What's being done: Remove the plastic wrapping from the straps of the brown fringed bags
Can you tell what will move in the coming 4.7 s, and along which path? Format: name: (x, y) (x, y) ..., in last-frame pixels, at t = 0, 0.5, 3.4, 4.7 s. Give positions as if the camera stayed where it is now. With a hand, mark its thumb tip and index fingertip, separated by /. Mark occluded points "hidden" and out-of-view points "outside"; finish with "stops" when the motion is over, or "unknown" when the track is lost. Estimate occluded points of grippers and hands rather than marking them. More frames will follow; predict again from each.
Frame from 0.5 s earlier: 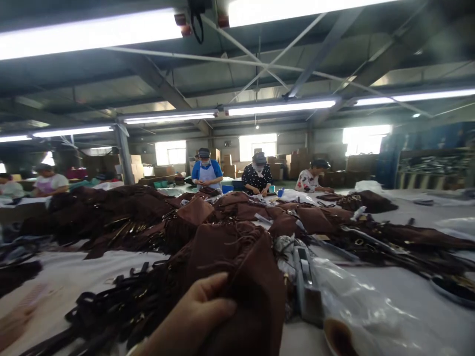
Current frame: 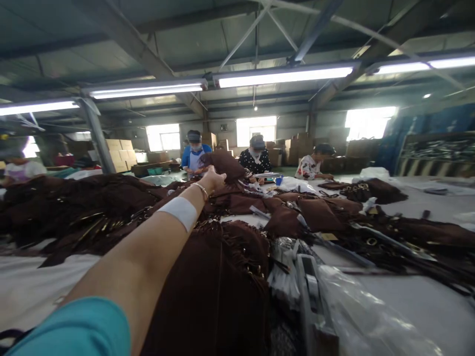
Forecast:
brown fringed bag: (194, 292) (194, 292) (199, 286) (206, 279)

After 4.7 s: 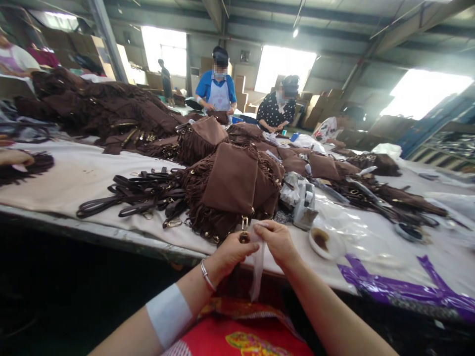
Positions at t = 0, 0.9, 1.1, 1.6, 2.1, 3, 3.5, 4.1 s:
brown fringed bag: (230, 184) (228, 189) (230, 189) (232, 188) (234, 191) (234, 189) (239, 189) (234, 187)
long clear plastic sleeve: (258, 263) (268, 261) (270, 275) (273, 294) (274, 302) (277, 310) (264, 285) (266, 267)
left hand: (259, 247)/(254, 246) (245, 254)/(244, 262) (244, 277)/(245, 284) (250, 257)/(251, 254) (254, 309)/(257, 304) (257, 258)/(257, 256) (256, 259)/(255, 258) (264, 272)/(261, 259)
right hand: (255, 225)/(255, 229) (279, 225)/(284, 236) (268, 246)/(272, 256) (259, 264)/(262, 274) (262, 270)/(258, 277) (258, 278)/(255, 288) (258, 279)/(254, 287) (268, 261)/(269, 269)

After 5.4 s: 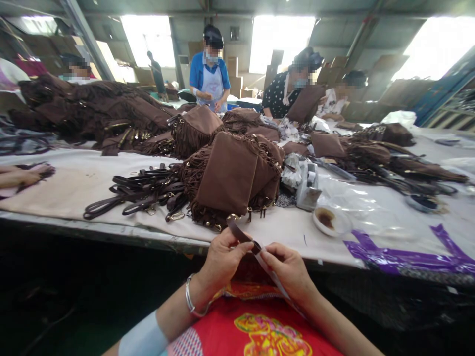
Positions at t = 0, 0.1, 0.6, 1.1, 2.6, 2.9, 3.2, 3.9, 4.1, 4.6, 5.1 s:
long clear plastic sleeve: (278, 284) (278, 284) (275, 282) (275, 284) (265, 283) (269, 281) (267, 278) (259, 268) (256, 269) (250, 271) (224, 283)
left hand: (252, 244)/(252, 243) (252, 245)/(252, 244) (257, 251)/(258, 246) (248, 222)/(251, 225) (236, 224)/(238, 226) (243, 219)/(244, 223) (244, 220)/(244, 226) (238, 221)/(235, 222) (234, 219)/(228, 221) (242, 228)/(246, 234) (237, 228)/(236, 237)
right hand: (261, 253)/(260, 259) (259, 256)/(256, 254) (256, 258)/(254, 255) (254, 240)/(255, 246) (248, 242)/(249, 256) (253, 243)/(254, 257) (249, 233)/(249, 248) (250, 258)/(255, 266) (250, 263)/(256, 273) (243, 273)/(248, 279) (261, 262)/(256, 266)

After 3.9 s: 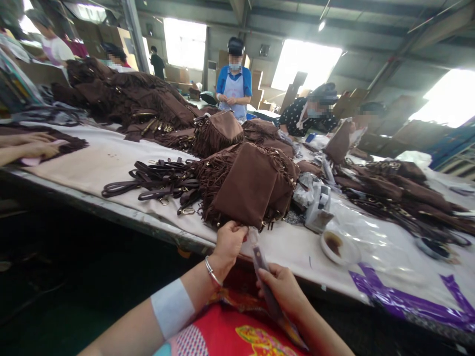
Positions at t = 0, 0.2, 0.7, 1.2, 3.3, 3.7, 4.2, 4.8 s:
long clear plastic sleeve: (265, 280) (264, 280) (257, 280) (229, 287) (240, 239) (222, 278) (233, 242) (232, 248)
left hand: (250, 228)/(247, 229) (248, 225)/(241, 226) (252, 236)/(256, 242) (249, 235)/(246, 243) (244, 239)/(240, 251) (238, 243)/(237, 261) (230, 253)/(232, 259) (230, 252)/(232, 258)
right hand: (257, 268)/(259, 277) (258, 272)/(260, 285) (252, 281)/(254, 288) (269, 274)/(263, 277) unknown

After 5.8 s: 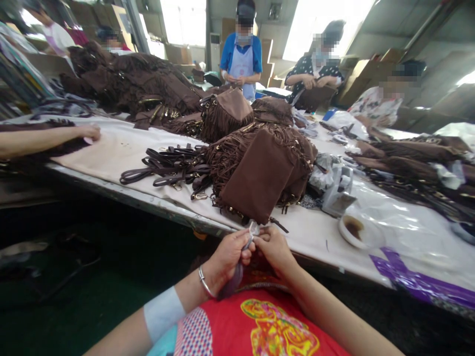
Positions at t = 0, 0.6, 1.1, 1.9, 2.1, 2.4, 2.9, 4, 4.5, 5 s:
brown fringed bag: (258, 179) (256, 182) (250, 184) (255, 181) (256, 179) (259, 180) (261, 181) (253, 176) stops
long clear plastic sleeve: (238, 267) (245, 263) (242, 265) (246, 249) (248, 236) (252, 233) (253, 243) hidden hidden hidden
short clear plastic sleeve: hidden hidden hidden hidden hidden hidden hidden hidden (387, 222) (417, 249)
left hand: (255, 235)/(258, 235) (251, 237)/(253, 236) (252, 245)/(252, 250) (245, 237)/(243, 245) (244, 238)/(242, 248) (250, 245)/(251, 248) (255, 243)/(257, 247) (275, 223)/(271, 226) unknown
right hand: (254, 238)/(257, 235) (256, 243)/(256, 245) (253, 247)/(252, 247) (246, 240)/(251, 247) (246, 239)/(250, 246) (252, 239)/(254, 245) (272, 233)/(268, 231) (416, 235)/(405, 233) (407, 230)/(398, 232) (419, 250)/(420, 257)

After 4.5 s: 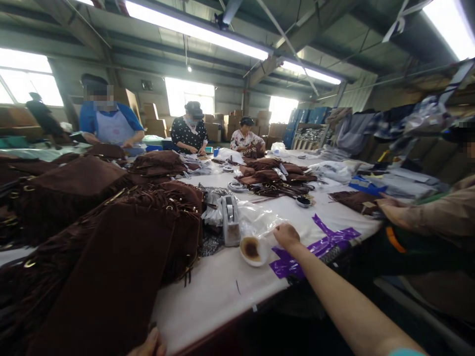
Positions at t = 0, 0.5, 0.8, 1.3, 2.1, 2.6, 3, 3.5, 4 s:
brown fringed bag: (105, 288) (105, 288) (106, 288) (102, 293) (99, 298) (100, 299) (104, 294) (100, 298) (93, 294)
short clear plastic sleeve: (269, 230) (283, 249) (199, 298) outside outside outside outside outside outside
right hand: (278, 231)/(277, 234) (284, 250)/(287, 255) (208, 322)/(216, 327) outside outside outside outside outside outside

